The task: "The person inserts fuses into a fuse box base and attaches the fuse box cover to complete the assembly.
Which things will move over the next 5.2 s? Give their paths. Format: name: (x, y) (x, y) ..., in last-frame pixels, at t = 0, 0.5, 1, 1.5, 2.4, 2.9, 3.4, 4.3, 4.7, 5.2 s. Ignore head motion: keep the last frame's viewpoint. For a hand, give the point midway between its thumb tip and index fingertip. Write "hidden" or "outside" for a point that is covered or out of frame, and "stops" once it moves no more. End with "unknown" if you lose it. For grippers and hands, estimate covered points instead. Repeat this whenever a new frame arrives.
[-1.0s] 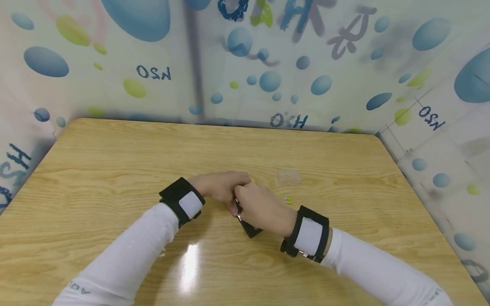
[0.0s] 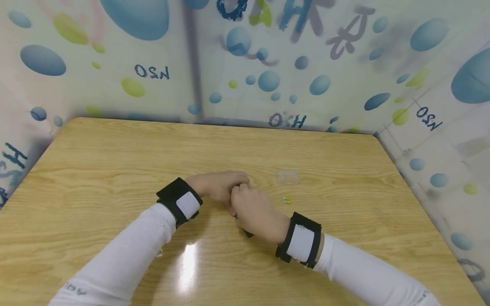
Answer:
right hand: (233, 206) (234, 206) (235, 205) (232, 205) (239, 205) (247, 194) (256, 188) (274, 198) (278, 201) (283, 198)

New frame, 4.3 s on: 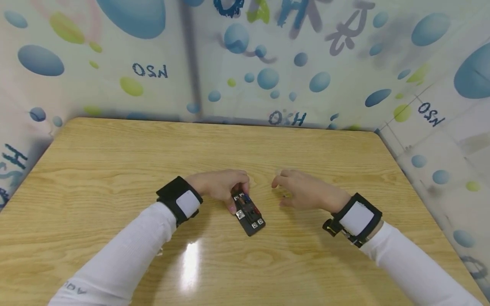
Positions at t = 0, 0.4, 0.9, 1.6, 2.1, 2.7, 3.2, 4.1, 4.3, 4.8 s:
small yellow blade fuse: (286, 197) (286, 197) hidden hidden (291, 188) (289, 193) (287, 191) (275, 181) (271, 180) hidden
right hand: (273, 196) (277, 200) (282, 196) (284, 198) (286, 188) (283, 191) (282, 190) (270, 183) (266, 183) (243, 190)

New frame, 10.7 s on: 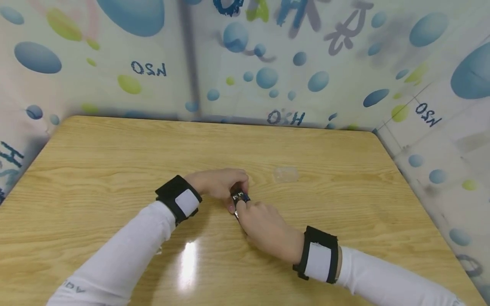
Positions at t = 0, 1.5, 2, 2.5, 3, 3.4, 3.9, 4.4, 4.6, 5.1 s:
right hand: (241, 217) (238, 204) (256, 189) (265, 171) (271, 168) (268, 174) (272, 178) stops

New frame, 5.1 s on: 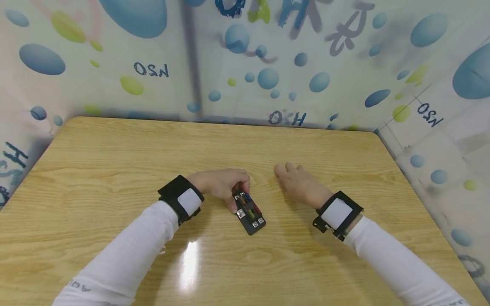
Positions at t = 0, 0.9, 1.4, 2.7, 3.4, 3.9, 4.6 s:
clear plastic fuse box cover: hidden (284, 178) (287, 173) (262, 168) (246, 191) (244, 200) (240, 201)
right hand: (276, 179) (280, 184) (280, 171) (255, 169) (238, 191) (238, 196) (236, 201)

